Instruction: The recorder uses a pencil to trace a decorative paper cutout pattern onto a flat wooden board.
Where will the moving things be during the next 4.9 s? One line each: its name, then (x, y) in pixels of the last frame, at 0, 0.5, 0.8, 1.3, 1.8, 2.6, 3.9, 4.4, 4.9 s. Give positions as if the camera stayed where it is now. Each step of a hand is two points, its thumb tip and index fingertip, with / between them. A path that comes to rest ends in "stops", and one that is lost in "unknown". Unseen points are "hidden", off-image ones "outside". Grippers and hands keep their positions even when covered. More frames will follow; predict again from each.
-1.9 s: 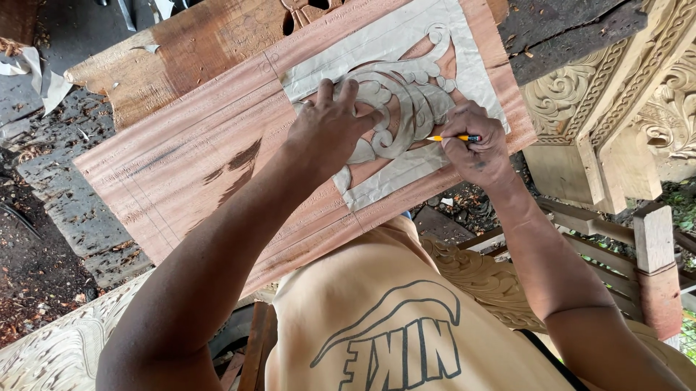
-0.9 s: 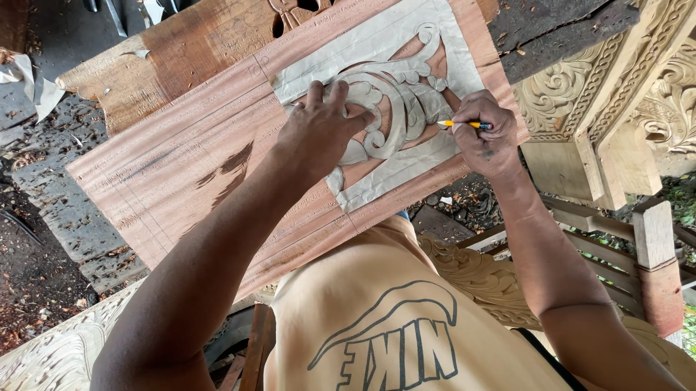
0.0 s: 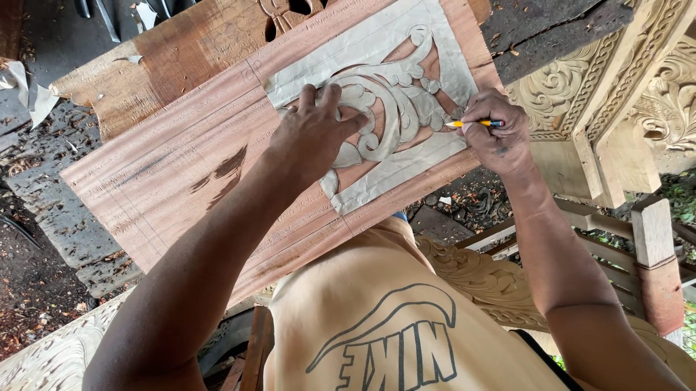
yellow pencil: (473, 124) (486, 123) (487, 122) (492, 118) (492, 119) (441, 59) (434, 78) (435, 78) (434, 92)
left hand: (321, 134)/(366, 119) (319, 135)/(366, 122) (320, 135)/(365, 122) (321, 135)/(365, 122) (322, 133)/(366, 123) (345, 148)/(369, 113) (393, 114)/(396, 83) (389, 118)/(401, 85) (384, 116)/(401, 89)
right hand: (468, 123)/(467, 123) (480, 122)/(479, 119) (480, 121)/(479, 118) (490, 119)/(487, 116) (490, 117)/(488, 116) (434, 66)/(433, 62) (428, 78)/(428, 77) (432, 79)/(428, 77) (431, 93)/(431, 90)

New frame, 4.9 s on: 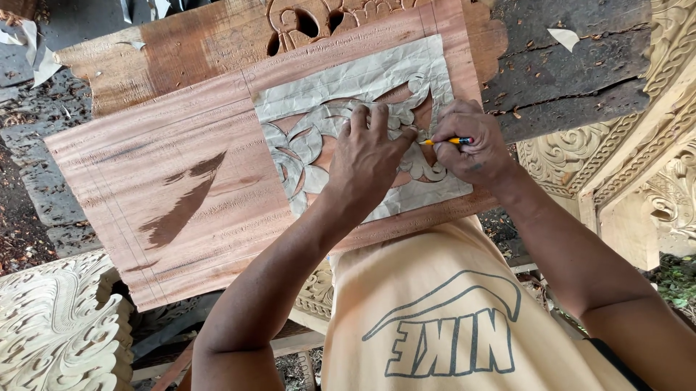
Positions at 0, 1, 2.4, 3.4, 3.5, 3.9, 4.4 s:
yellow pencil: (446, 141) (453, 156) (451, 97) (443, 86) (436, 89) (438, 94) (405, 101)
left hand: (389, 151)/(414, 128) (389, 155)/(411, 130) (383, 152)/(399, 119) (384, 154)/(396, 124) (384, 154)/(396, 124) (385, 152)/(396, 121) (387, 156)/(394, 117)
right hand: (443, 141)/(443, 140) (453, 164)/(449, 160) (447, 98)/(444, 98) (439, 86)/(438, 86) (434, 88)/(433, 88) (431, 94)/(429, 93) (400, 108)/(398, 106)

